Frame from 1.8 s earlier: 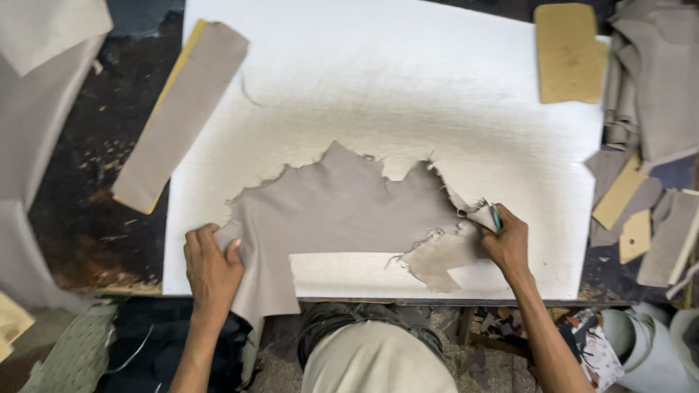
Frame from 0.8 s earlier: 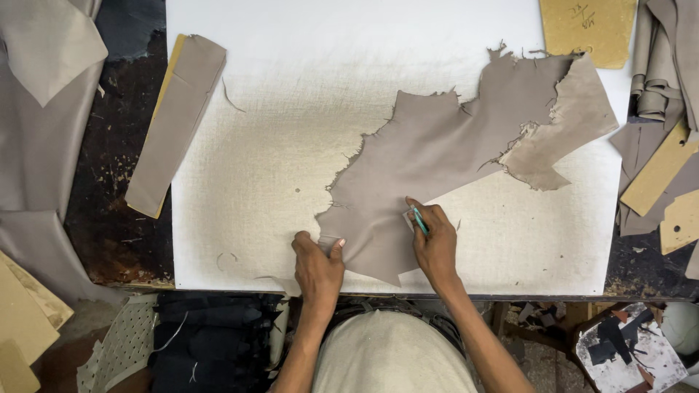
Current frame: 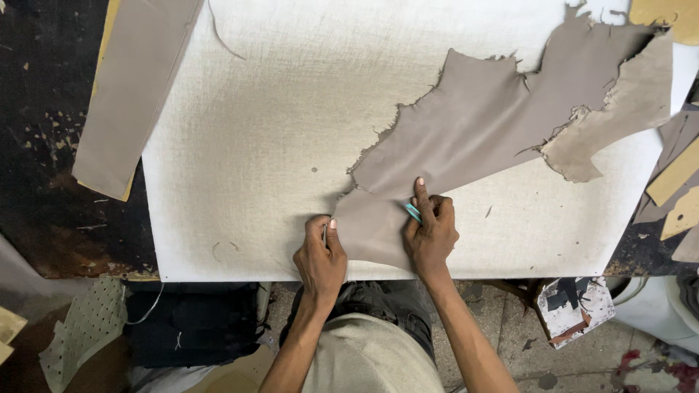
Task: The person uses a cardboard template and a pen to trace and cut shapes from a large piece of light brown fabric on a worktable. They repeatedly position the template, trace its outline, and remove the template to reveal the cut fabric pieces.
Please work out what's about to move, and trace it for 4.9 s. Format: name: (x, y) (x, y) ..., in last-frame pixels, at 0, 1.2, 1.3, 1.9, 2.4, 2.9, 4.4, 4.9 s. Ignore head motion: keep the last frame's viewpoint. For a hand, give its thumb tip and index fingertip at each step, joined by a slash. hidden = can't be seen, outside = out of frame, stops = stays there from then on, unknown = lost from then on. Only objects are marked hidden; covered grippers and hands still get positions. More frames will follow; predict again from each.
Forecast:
large ragged light brown fabric: (486, 126) (473, 103) (473, 103) (501, 109) stops
teal pen-like cutter: (413, 212) outside outside outside (480, 206) (385, 238) (482, 235) (481, 216)
short cardboard template with hole: (683, 213) outside outside outside (418, 219) (414, 225) (416, 220) (422, 208)
left hand: (330, 223)/(325, 219) (325, 212)/(317, 203) (325, 209)/(318, 200) (349, 223)/(342, 207) (355, 227)/(353, 217) (344, 230)/(344, 217) (364, 248)/(367, 217) (398, 256)/(387, 221)
right hand: (418, 205)/(417, 178) (681, 219)/outside (683, 220)/outside outside (461, 211)/(466, 197) (376, 247)/(371, 214) (470, 237)/(472, 220) (365, 207)/(350, 189)

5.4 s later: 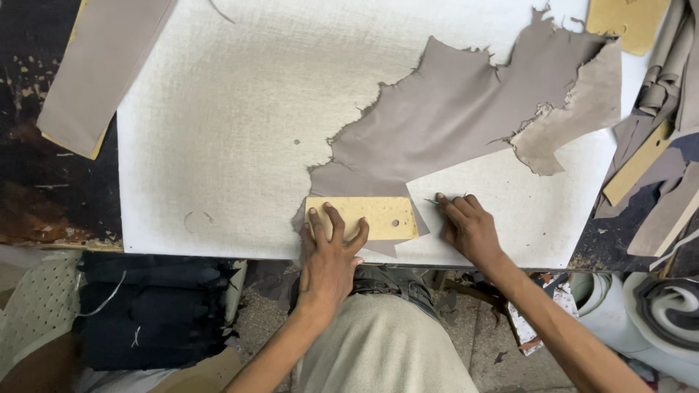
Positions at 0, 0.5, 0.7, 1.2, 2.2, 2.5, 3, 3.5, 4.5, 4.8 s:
teal pen-like cutter: (437, 204) (410, 211) (420, 223) (437, 264) hidden hidden hidden (411, 245) (441, 209) (452, 255)
short cardboard template with hole: (366, 217) (383, 221) (388, 217) (396, 228) (389, 220) (378, 224) (378, 223) (397, 218) (419, 278) (439, 289)
short cut fabric panel: hidden hidden hidden hidden hidden hidden hidden hidden (367, 220) (389, 243)
left hand: (361, 259)/(363, 215) (371, 254)/(392, 216) (374, 251)/(393, 212) (383, 256)/(399, 217) (369, 211)/(411, 206) (384, 215)/(402, 208) (361, 206)/(407, 205) (373, 215)/(410, 204) (373, 280)/(386, 263) (384, 266)/(402, 247)
right hand: (446, 216)/(435, 197) (414, 224)/(418, 203) (423, 253)/(426, 228) (459, 278)/(456, 266) (335, 231)/(336, 212) (321, 237)/(319, 223) (357, 268)/(336, 239) (376, 260)/(356, 239) (431, 216)/(437, 211) (444, 262)/(440, 251)

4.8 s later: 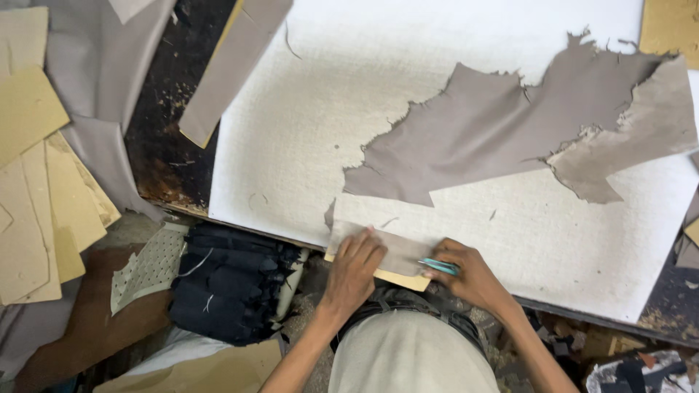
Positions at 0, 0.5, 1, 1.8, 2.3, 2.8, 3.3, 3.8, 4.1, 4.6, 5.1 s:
large ragged light brown fabric: (508, 126) (508, 126) (508, 126) (508, 126) (508, 126) (508, 126) (485, 119) (453, 154) (447, 161) (462, 168) (451, 163)
teal pen-like cutter: (439, 265) (469, 239) (412, 200) (353, 168) (388, 232) (552, 290) outside (685, 233) (690, 245) (606, 220) (480, 172)
short cardboard template with hole: (393, 277) (377, 81) outside stops
short cut fabric panel: (388, 249) (387, 54) outside stops
thin fabric offcut: (330, 214) (330, 214) (330, 214) (330, 214) (341, 224) hidden hidden hidden hidden hidden hidden
left hand: (365, 260)/(384, 244) (343, 65)/(359, 46) (340, 160)/(334, 150) (338, 164)/(331, 161) (333, 237)/(335, 232) (306, 238)/(308, 229) (357, 134)/(345, 136) (299, 139)/(290, 126) (301, 142)/(290, 126) (293, 131)/(288, 129) (273, 130)/(273, 134)
right hand: (429, 271)/(429, 261) (445, 249)/(455, 244) (409, 202)/(415, 197) (362, 195)/(359, 168) (387, 240)/(388, 225) (530, 289)/(540, 291) outside (667, 225)/(652, 233) (676, 244)/(665, 247) (597, 214)/(598, 200) (483, 176)/(495, 140)

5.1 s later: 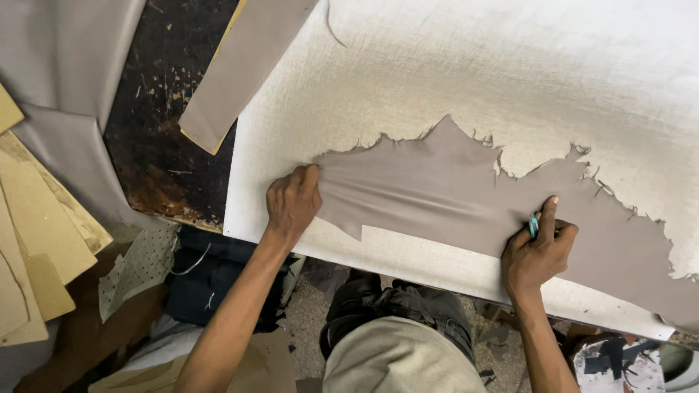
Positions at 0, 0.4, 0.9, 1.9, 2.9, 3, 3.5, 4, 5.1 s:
teal pen-like cutter: (533, 226) (535, 230) (538, 235) (549, 260) (539, 260) (540, 260) (551, 277) (535, 272) (546, 278)
left hand: (311, 170)/(311, 174) (337, 186)/(326, 171) (329, 201)/(315, 168) (353, 221)/(354, 199) (350, 221)/(353, 198) (351, 219)/(354, 197) (352, 214)/(353, 195) (352, 215)/(352, 196) (360, 215)/(362, 195)
right hand: (535, 229)/(555, 197) (537, 235)/(549, 201) (535, 228)/(543, 202) (532, 249)/(556, 231) (532, 251)/(555, 234) (533, 249)/(556, 232) (540, 264)/(552, 253) (536, 273)/(560, 246) (542, 265)/(572, 247)

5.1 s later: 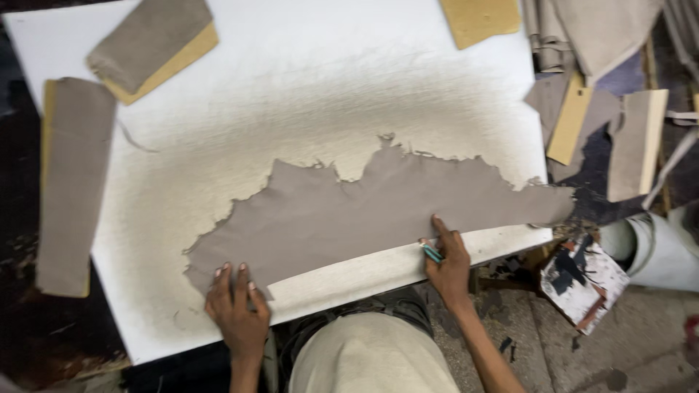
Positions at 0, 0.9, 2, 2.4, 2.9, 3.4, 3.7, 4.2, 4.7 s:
teal pen-like cutter: (431, 252) (440, 242) (437, 244) (431, 247) (437, 238) (444, 233) (438, 231) (424, 238) (393, 270)
long cardboard template marked 3XL: (46, 147) (46, 147) (48, 159) (44, 153) (64, 160) (344, 247) (339, 243) (324, 240) (314, 239)
long light brown fabric strip: (75, 186) (75, 186) (86, 201) (76, 201) (53, 204) (334, 263) (329, 265) (335, 288) (311, 282)
left hand: (251, 285)/(244, 267) (252, 280)/(244, 262) (54, 223)/(56, 219) (33, 224)/(29, 220) (4, 230)/(6, 214) (275, 253)/(277, 238) (251, 288)/(232, 275) (270, 338)/(267, 330) (228, 320)/(211, 309)
right hand: (424, 243)/(435, 217) (432, 236)/(442, 216) (424, 237)/(435, 215) (418, 238)/(429, 215) (421, 238)/(429, 219) (416, 237)/(418, 229) (415, 234)/(416, 228) (399, 242)/(410, 232) (383, 280)/(387, 270)

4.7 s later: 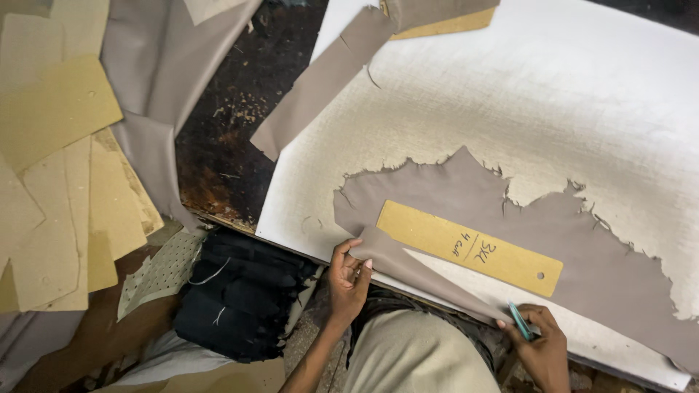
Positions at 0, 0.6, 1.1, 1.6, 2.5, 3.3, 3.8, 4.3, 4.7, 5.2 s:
teal pen-like cutter: (520, 321) (441, 29) (577, 299) (577, 303) (582, 306) (580, 307) (582, 293) (577, 288) (586, 295) (582, 297)
long cardboard template marked 3XL: (470, 248) (470, 248) (471, 242) (467, 244) (455, 245) (458, 246) (480, 256) (535, 291) (488, 253) (484, 255)
long light brown fabric strip: (426, 278) (315, 95) (326, 86) stops
left hand: (369, 263)/(362, 245) (260, 172)/(246, 152) (379, 237)/(380, 223) (383, 237)/(384, 229) (382, 241)/(384, 236) (384, 242)/(386, 237) (389, 248)/(393, 238) (491, 324)/(492, 318) (389, 248)/(392, 236) (393, 248)/(395, 238)
right hand: (504, 323)/(512, 316) (420, 38)/(420, 25) (546, 289)/(564, 279) (555, 294)/(568, 286) (562, 297)/(573, 289) (566, 297)/(570, 294) (566, 299)/(575, 289) (560, 295)/(570, 290) (562, 297)/(576, 288) (558, 298)/(574, 285)

